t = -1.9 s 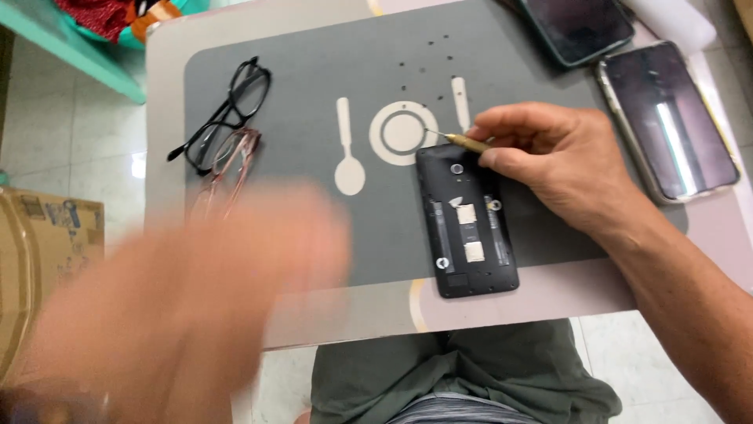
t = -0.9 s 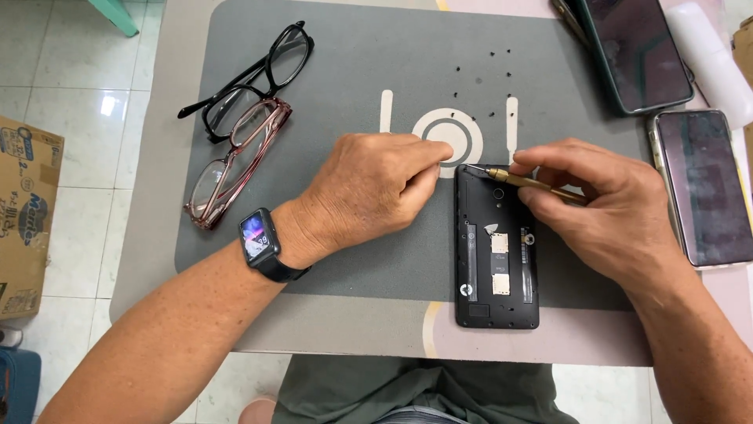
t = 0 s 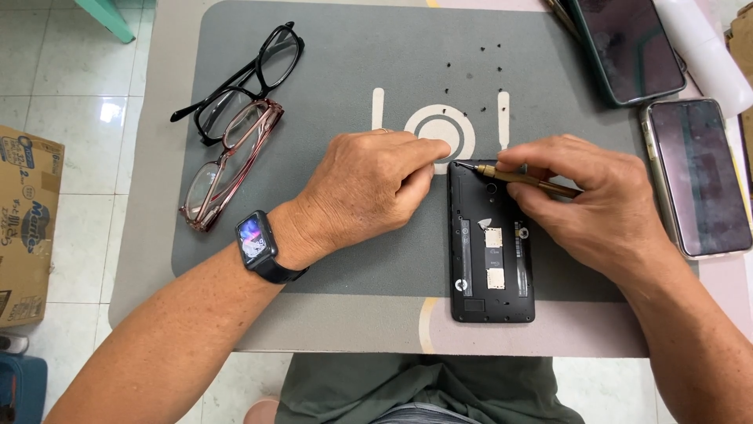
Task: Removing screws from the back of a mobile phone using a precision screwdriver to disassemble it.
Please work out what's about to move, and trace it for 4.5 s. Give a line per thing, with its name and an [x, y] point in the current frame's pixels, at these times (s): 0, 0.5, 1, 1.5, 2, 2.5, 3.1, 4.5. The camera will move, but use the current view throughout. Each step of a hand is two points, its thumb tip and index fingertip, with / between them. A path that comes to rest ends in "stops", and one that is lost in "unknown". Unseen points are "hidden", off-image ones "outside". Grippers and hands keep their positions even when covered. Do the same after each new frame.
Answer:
gold precision screwdriver: [520, 179] [513, 182] [514, 185] [514, 184] [527, 171] [517, 169] [521, 163] [514, 179]
tiny black screw: hidden hidden hidden hidden [462, 151] [462, 149] [467, 147] [456, 165]
left hand: [415, 161]/[437, 161] [416, 164]/[442, 163] [417, 163]/[440, 166] [414, 165]/[430, 166] [416, 166]/[429, 181] [403, 164]/[396, 189] [405, 164]/[399, 189] [411, 176]/[406, 191]
right hand: [512, 183]/[501, 161] [511, 179]/[490, 170] [515, 181]/[498, 165] [522, 177]/[509, 155] [514, 168]/[515, 156] [514, 167]/[510, 167] [509, 167]/[515, 161] [501, 181]/[504, 171]

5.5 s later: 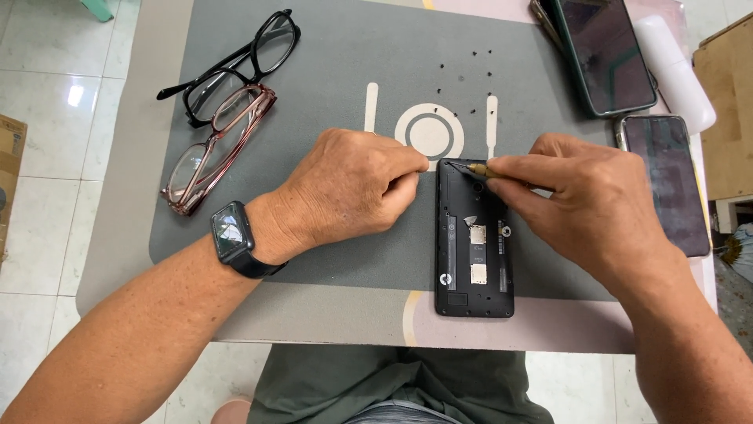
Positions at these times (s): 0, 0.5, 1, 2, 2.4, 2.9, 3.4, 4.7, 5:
gold precision screwdriver: [497, 174] [490, 174] [501, 168] [574, 97] [541, 103] [522, 123] [514, 126] [522, 126] [520, 127]
tiny black screw: hidden hidden hidden [466, 114] [466, 135] [455, 158] [450, 159] [458, 151] [453, 162]
left hand: [402, 168]/[405, 180] [405, 170]/[413, 177] [407, 165]/[398, 183] [391, 169]/[375, 186] [387, 166]/[375, 183] [394, 165]/[390, 184] [398, 168]/[406, 177] stops
right hand: [498, 178]/[492, 165] [514, 183]/[485, 172] [516, 177]/[489, 167] [606, 81]/[608, 89] [572, 57]/[566, 87] [543, 78]/[551, 116] [534, 81]/[537, 116] [537, 92]/[546, 126] [537, 85]/[544, 120]

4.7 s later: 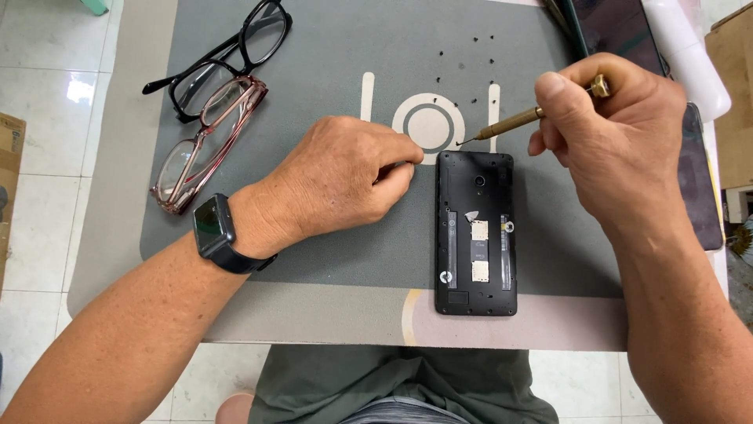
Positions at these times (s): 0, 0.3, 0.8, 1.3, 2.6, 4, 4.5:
tiny black screw: [459, 144] [454, 156] [451, 148] [448, 140] [448, 153] stops
right hand: [543, 80]/[552, 116] [543, 72]/[550, 110] [552, 105]/[551, 94] [536, 131]/[550, 129] [539, 86]/[536, 104] [534, 94]/[535, 108] [536, 92]/[546, 114]

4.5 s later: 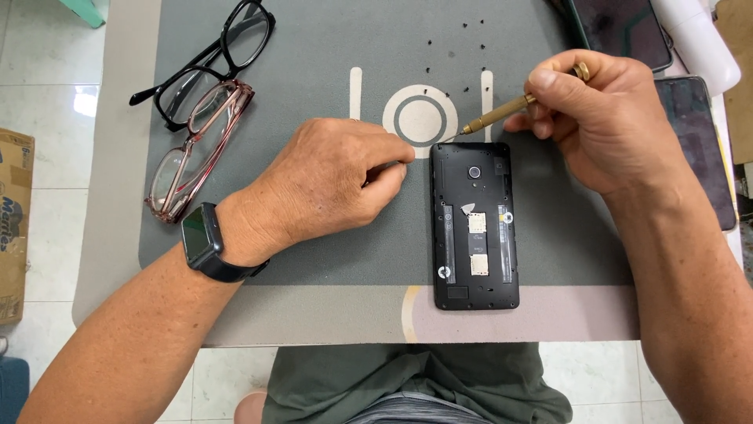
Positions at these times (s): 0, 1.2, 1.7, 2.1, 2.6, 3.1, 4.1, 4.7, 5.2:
gold precision screwdriver: [512, 107] [521, 89] [510, 99] [509, 106] [508, 109] [508, 110] [507, 112] [454, 128] [450, 127]
tiny black screw: [440, 144] [438, 115] [437, 138] [439, 143] [440, 145] [440, 146] hidden hidden hidden
left hand: [393, 160]/[399, 170] [393, 160]/[399, 171] [393, 161]/[395, 173] [393, 161]/[395, 174] [394, 162]/[393, 175] [394, 161]/[393, 175] [397, 162]/[406, 170] [401, 188]/[401, 173] outside
right hand: [529, 76]/[541, 98] [541, 72]/[545, 82] [530, 62]/[532, 90] [528, 71]/[531, 94] [526, 74]/[528, 95] [525, 75]/[532, 98] [520, 81]/[524, 103] [472, 93]/[442, 77] [429, 101]/[423, 85]

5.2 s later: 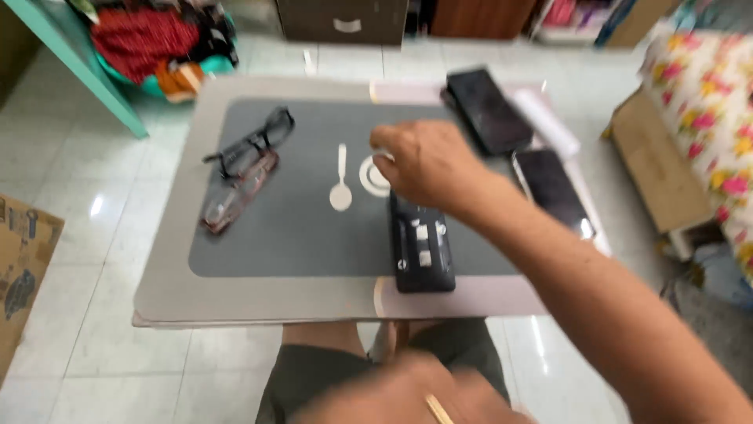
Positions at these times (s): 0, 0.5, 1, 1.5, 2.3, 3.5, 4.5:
right hand: [384, 157]/[382, 150] [397, 157]/[377, 140] [394, 153]/[386, 137] [404, 151]/[381, 132] [406, 153]/[380, 126] [406, 155]/[369, 133] [399, 154]/[382, 127]

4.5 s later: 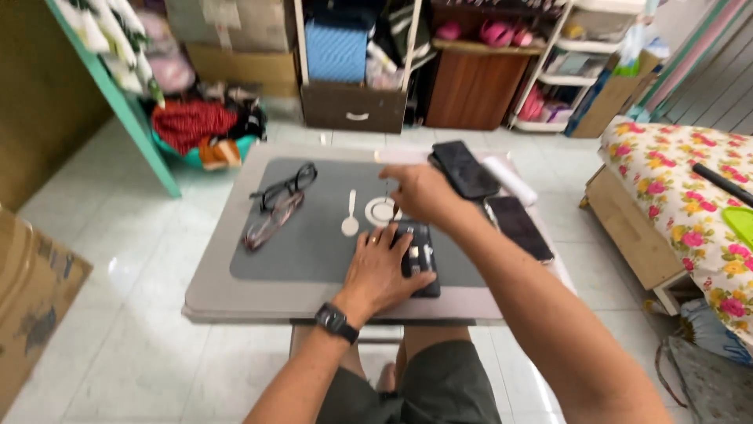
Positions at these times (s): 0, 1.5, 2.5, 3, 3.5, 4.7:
gold precision screwdriver: [395, 208] [463, 187] [459, 197] [452, 197] [450, 195] [477, 264]
left hand: [435, 278]/[410, 237] [387, 221]/[364, 230] [386, 231]/[393, 235] [388, 231]/[393, 235] [386, 230]/[386, 235] [414, 293]/[402, 243]
right hand: [394, 194]/[382, 175] [457, 188]/[469, 159] [460, 194]/[471, 182] [452, 193]/[461, 183] [448, 191]/[455, 184] [477, 263]/[484, 246]

